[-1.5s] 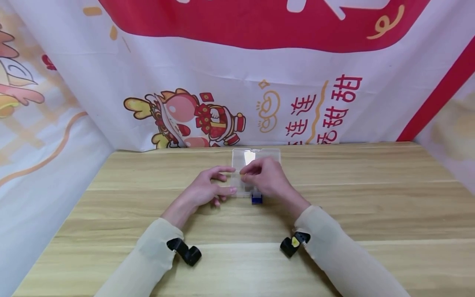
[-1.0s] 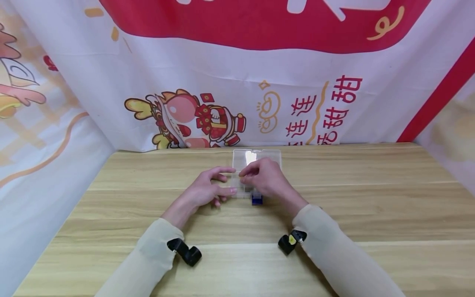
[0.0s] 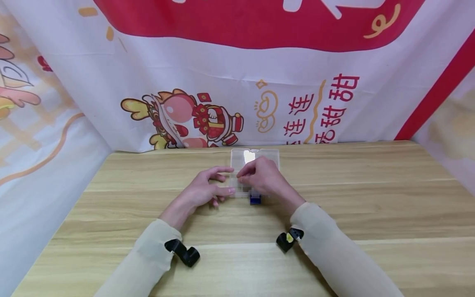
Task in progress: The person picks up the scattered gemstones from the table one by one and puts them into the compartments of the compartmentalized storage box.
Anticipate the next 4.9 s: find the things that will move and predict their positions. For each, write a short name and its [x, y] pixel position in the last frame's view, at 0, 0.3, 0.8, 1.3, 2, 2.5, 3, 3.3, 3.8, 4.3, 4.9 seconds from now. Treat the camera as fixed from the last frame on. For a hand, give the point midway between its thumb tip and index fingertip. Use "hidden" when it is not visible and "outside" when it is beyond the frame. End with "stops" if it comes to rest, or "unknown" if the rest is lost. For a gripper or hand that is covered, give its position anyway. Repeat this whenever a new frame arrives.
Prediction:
right hand: [235, 179] [235, 179] [235, 179] [235, 178] [256, 171] [283, 177] [292, 196] [295, 204] [294, 207] [293, 206] [291, 200]

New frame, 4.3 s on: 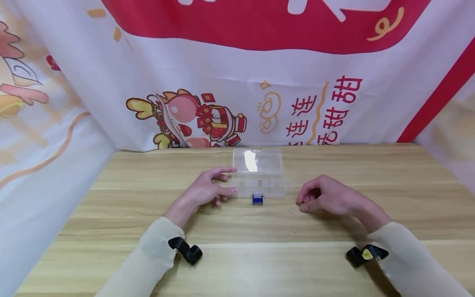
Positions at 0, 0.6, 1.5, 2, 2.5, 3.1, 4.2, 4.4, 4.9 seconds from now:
small pale yellowish gemstone: [300, 205] [297, 202] [286, 184] [279, 183] [277, 184] stops
right hand: [295, 206] [293, 200] [283, 187] [276, 185] [274, 185] stops

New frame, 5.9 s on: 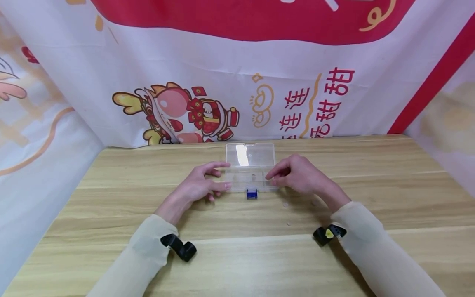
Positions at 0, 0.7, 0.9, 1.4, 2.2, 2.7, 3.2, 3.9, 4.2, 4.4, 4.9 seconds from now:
small pale pink gemstone: [286, 205] [286, 205] [286, 205] [286, 205] [284, 205] [278, 196] [274, 184] [267, 177] [265, 177] [263, 178] [260, 179]
right hand: [266, 181] [276, 182] [279, 187] [280, 202] [280, 206] [276, 198] [271, 185] [266, 177] [262, 178] [261, 178] [257, 180]

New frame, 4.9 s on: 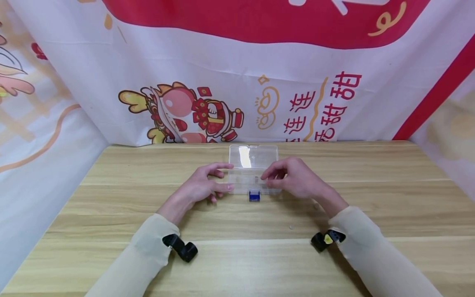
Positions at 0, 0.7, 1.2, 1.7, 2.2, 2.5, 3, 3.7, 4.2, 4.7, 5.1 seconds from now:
right hand: [261, 182] [260, 184] [259, 184] [259, 184] [259, 184] [259, 184] [261, 184] [274, 202] [282, 221] [287, 229] [287, 228]

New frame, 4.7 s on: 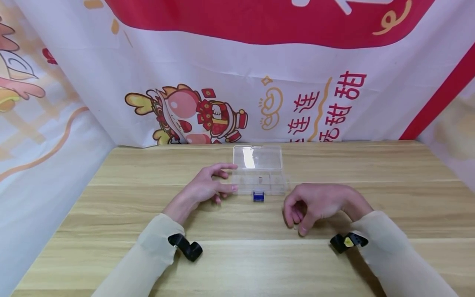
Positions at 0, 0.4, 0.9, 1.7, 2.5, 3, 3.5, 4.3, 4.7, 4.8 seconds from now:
tiny clear gemstone: [295, 227] [295, 227] [292, 225] [279, 200] [273, 185] [272, 185] [262, 185] [256, 182] stops
right hand: [291, 230] [291, 228] [288, 224] [276, 200] [270, 185] [268, 186] [260, 186] [253, 183] stops

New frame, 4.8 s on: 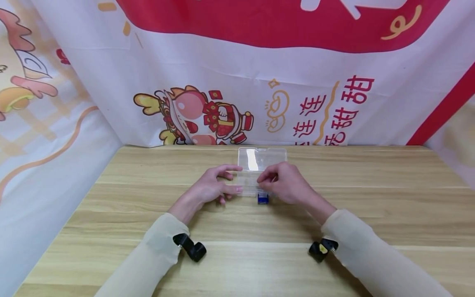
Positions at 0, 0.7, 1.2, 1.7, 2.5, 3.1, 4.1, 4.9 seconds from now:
right hand: [255, 185] [256, 186] [256, 186] [255, 187] [255, 187] [255, 187] [255, 185] [293, 192]

